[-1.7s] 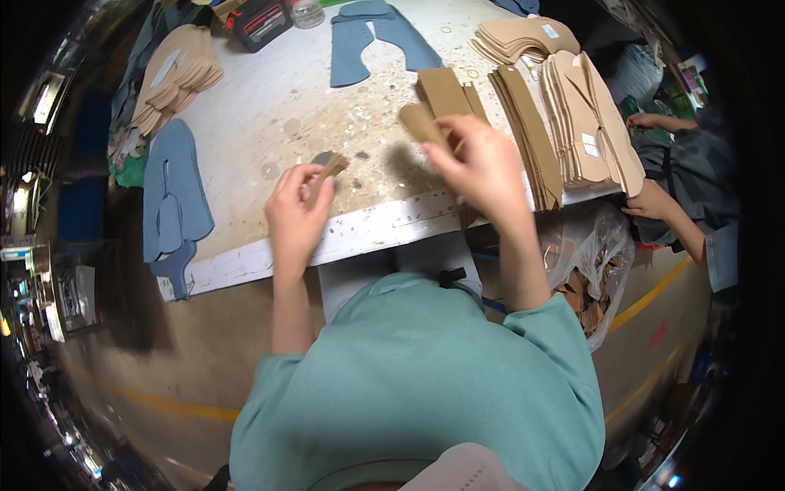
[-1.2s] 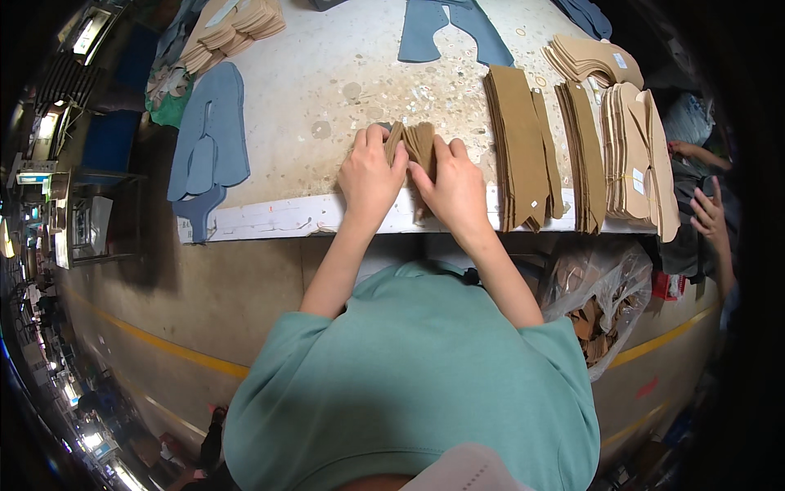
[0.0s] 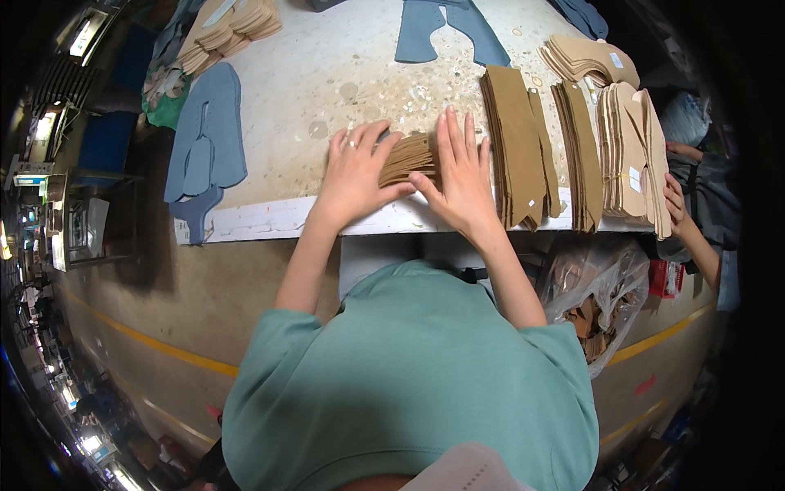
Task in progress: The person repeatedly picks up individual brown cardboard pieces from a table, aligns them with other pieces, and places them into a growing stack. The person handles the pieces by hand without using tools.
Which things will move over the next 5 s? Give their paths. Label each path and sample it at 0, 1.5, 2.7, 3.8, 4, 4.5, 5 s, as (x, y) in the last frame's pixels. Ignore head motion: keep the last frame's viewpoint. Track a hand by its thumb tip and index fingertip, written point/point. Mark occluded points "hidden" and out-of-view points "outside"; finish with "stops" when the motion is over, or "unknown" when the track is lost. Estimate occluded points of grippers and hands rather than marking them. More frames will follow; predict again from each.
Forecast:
bundle of short brown cardboard pieces: (408, 158) (385, 195) (419, 191) (428, 215) (433, 206) (420, 173) (422, 175)
thin yellow rubber band: hidden hidden (451, 168) (469, 211) (458, 189) (433, 151) (430, 167)
left hand: (408, 185)/(397, 134) (350, 186)/(398, 160) (396, 188)/(427, 158) (408, 233)/(445, 199) (442, 207)/(457, 182) (401, 146)/(436, 149) (428, 205)/(429, 157)
right hand: (403, 181)/(439, 120) (534, 81)/(537, 72) (455, 170)/(463, 145) (509, 175)/(495, 134) (447, 241)/(440, 164) (513, 191)/(466, 191) (430, 226)/(438, 129)

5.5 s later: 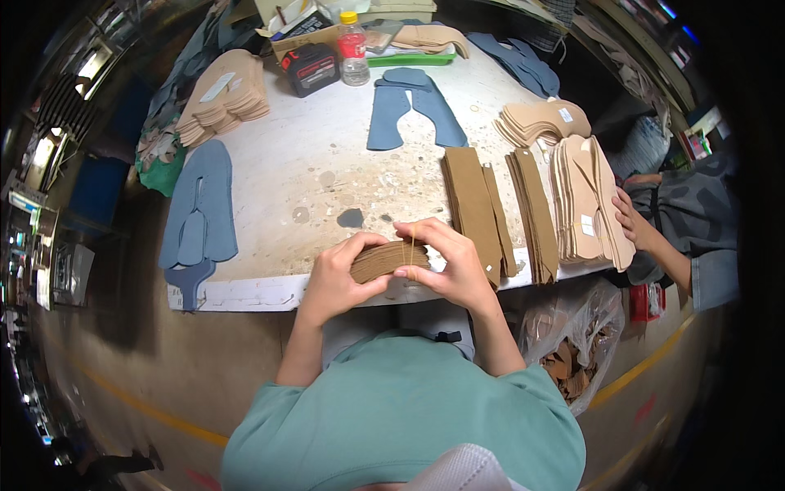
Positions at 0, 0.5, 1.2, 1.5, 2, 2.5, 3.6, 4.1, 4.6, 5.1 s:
bundle of short brown cardboard pieces: (389, 259) (374, 261) (356, 264) (353, 266) (287, 206) (282, 211) stops
stack of long brown cardboard strips: (498, 218) (498, 218) (498, 218) (498, 218) (498, 218) (499, 225) (420, 233) (345, 252) (335, 254) (326, 256)
thin yellow rubber band: (411, 252) (380, 260) hidden hidden hidden hidden hidden hidden hidden hidden
left hand: (388, 277)/(383, 244) (369, 276)/(369, 244) (354, 278)/(355, 249) (350, 283)/(349, 254) (288, 218)/(273, 199) (378, 250)/(377, 240) (431, 269)/(403, 209) (351, 264)/(353, 234) (371, 261)/(364, 228) (370, 259)/(361, 228)
right hand: (398, 272)/(399, 228) (397, 276)/(392, 246) (366, 277)/(366, 249) (376, 281)/(379, 254) (489, 171)/(497, 166) (476, 167)/(486, 177) (399, 238)/(422, 194) (384, 256)/(389, 224) (375, 254)/(399, 204) (373, 262)/(371, 219)

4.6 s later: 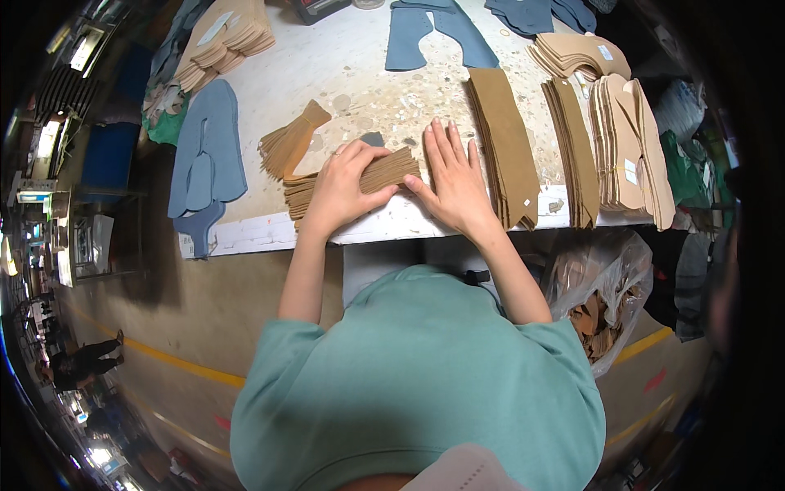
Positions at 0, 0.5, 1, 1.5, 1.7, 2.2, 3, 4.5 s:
left hand: (394, 191)/(386, 155) (392, 188)/(382, 154) (386, 182)/(381, 153) (380, 195)/(373, 158) (380, 193)/(375, 156) (382, 190)/(378, 158) (391, 195)/(383, 159) (333, 218)/(324, 185)
right hand: (399, 183)/(424, 128) (395, 191)/(392, 144) (416, 201)/(399, 188) (408, 206)/(402, 197) (404, 200)/(399, 191) (402, 195)/(403, 188) (423, 183)/(429, 164) (415, 186)/(411, 157)

